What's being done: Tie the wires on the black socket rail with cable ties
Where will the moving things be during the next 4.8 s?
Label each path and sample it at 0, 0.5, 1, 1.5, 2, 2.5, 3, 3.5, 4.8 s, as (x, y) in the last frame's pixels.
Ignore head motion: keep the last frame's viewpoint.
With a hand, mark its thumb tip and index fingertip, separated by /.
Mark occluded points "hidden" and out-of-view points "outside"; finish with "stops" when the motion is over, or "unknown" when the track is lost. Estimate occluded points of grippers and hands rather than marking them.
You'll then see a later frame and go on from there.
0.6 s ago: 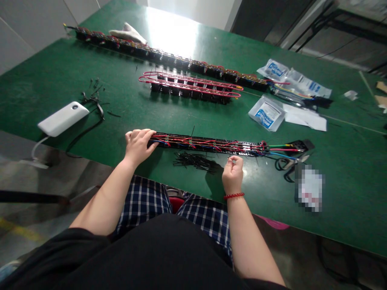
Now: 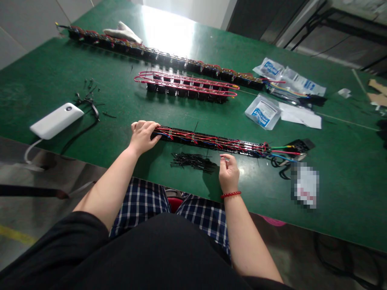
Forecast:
black socket rail with red wires: (212, 143) (224, 143) (230, 142) (232, 143) (236, 144) stops
thin black cable tie: (220, 156) (220, 157) (219, 157) hidden hidden hidden (227, 143) (219, 150) (222, 151)
left hand: (161, 135)/(160, 127) (173, 135)/(173, 127) (178, 134)/(180, 126) (176, 132)/(179, 126) (174, 132)/(182, 126) (175, 133)/(178, 126) stops
right hand: (222, 158)/(220, 157) (223, 158)/(220, 157) (218, 156)/(216, 159) (213, 140)/(216, 134) (217, 142)/(221, 135) (219, 143)/(224, 136) (228, 143)/(224, 141) (224, 149)/(219, 151) (226, 152)/(224, 148)

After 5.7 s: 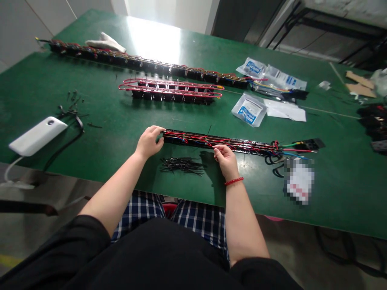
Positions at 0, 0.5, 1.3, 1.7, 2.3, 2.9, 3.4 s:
thin black cable tie: (213, 148) (218, 155) (195, 140) (193, 134) (188, 137) stops
right hand: (214, 148)/(213, 148) (221, 153)/(221, 153) (200, 139)/(200, 138) (197, 134)/(198, 133) (192, 136)/(192, 137) stops

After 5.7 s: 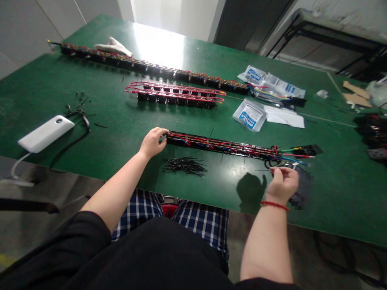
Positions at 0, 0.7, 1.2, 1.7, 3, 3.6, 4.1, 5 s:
thin black cable tie: (266, 170) (257, 154) (257, 155) (254, 156) (215, 136) (194, 139) (190, 141) (188, 140)
right hand: (276, 169)/(277, 168) (258, 157)/(255, 156) (256, 160)/(254, 158) (253, 159)/(250, 157) (219, 138)/(220, 137) (197, 143)/(195, 141) (191, 144)/(188, 142) (190, 141)/(187, 144)

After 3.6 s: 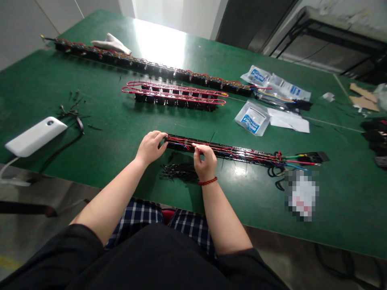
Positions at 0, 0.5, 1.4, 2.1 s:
thin black cable tie: (193, 146) (189, 147) (187, 146) (185, 146)
right hand: (196, 149)/(194, 148) (189, 151)/(186, 148) (189, 147)/(186, 150) (187, 147)/(184, 150)

